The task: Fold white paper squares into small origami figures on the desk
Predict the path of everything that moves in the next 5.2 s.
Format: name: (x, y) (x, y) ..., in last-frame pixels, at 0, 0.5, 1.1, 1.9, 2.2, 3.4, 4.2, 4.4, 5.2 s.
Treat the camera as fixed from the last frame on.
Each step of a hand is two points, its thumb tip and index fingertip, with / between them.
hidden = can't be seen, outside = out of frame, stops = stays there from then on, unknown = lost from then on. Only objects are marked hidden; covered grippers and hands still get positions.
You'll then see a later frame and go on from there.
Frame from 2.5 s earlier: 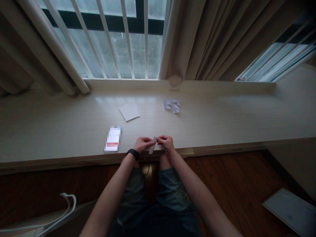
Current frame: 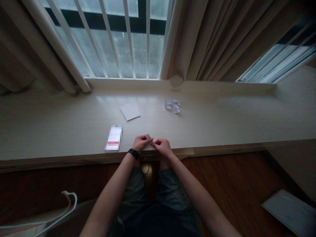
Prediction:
left hand: (153, 139)/(151, 141) (149, 138)/(148, 139) (153, 143)/(151, 140) (153, 142)/(151, 140) (152, 141)/(151, 141) (151, 141)/(152, 143) (144, 140)/(145, 141) (148, 140)/(149, 141) (146, 141)/(148, 141)
right hand: (152, 144)/(153, 146) (150, 145)/(152, 147) (151, 143)/(152, 146) (153, 143)/(153, 146) (152, 144)/(153, 145) (159, 141)/(157, 142) (160, 138)/(158, 137) (155, 141)/(151, 139) (163, 142)/(158, 141)

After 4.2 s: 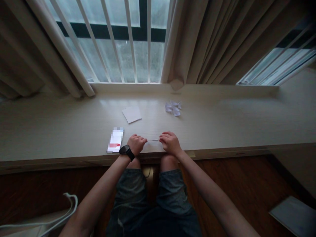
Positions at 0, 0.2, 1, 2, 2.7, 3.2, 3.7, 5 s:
white folded paper piece: (153, 142) (152, 142) (154, 143) (160, 136) (154, 139) (150, 137) (151, 139) (153, 140)
left hand: (145, 142)/(147, 143) (149, 142)/(150, 144) (147, 144)/(149, 143) (143, 139)/(144, 138) (151, 139)/(152, 138) (148, 137)/(147, 136) (151, 139)/(150, 135) (149, 136)/(151, 137)
right hand: (161, 141)/(159, 140) (156, 144)/(153, 141) (164, 145)/(159, 144) (164, 136)/(166, 133) (157, 139)/(157, 136) (152, 138)/(152, 138) (154, 139)/(153, 138) (155, 140)/(154, 142)

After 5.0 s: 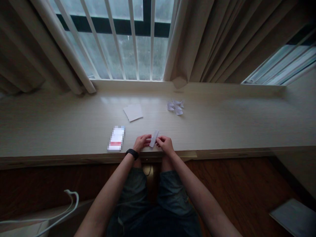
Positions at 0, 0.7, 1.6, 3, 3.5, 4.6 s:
white folded paper piece: (154, 139) (154, 140) (153, 141) (155, 141) (155, 141) (152, 147)
left hand: (150, 135)/(152, 136) (155, 140)/(153, 140) (151, 140)/(152, 138) (154, 140)/(155, 138) (152, 141)/(153, 138) (151, 149)/(153, 148)
right hand: (156, 139)/(155, 141) (155, 141)/(153, 141) (155, 142)/(153, 137) (157, 141)/(156, 138) (159, 142)/(157, 140) (154, 148)/(155, 146)

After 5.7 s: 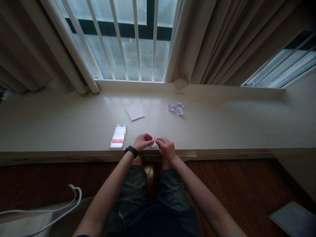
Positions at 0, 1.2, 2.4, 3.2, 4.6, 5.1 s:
left hand: (154, 141)/(152, 140) (153, 140)/(156, 140) (154, 139)/(153, 139) (154, 141)/(152, 139) (151, 146)/(155, 144) (150, 147)/(155, 145)

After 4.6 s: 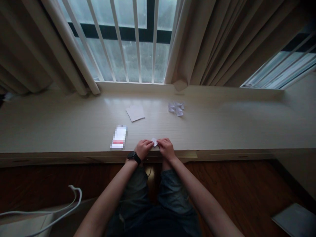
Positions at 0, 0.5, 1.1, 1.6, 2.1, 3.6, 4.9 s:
left hand: (151, 147)/(155, 145) (151, 148)/(155, 146) (151, 143)/(151, 144) (150, 142)/(149, 143) (151, 139)/(151, 140) (154, 138)/(152, 138) (155, 142)/(153, 138)
right hand: (158, 143)/(155, 141) (159, 148)/(154, 145) (158, 143)/(157, 139) (157, 141)/(157, 140) (157, 138)/(157, 139) (157, 138)/(161, 138) (156, 141)/(157, 140)

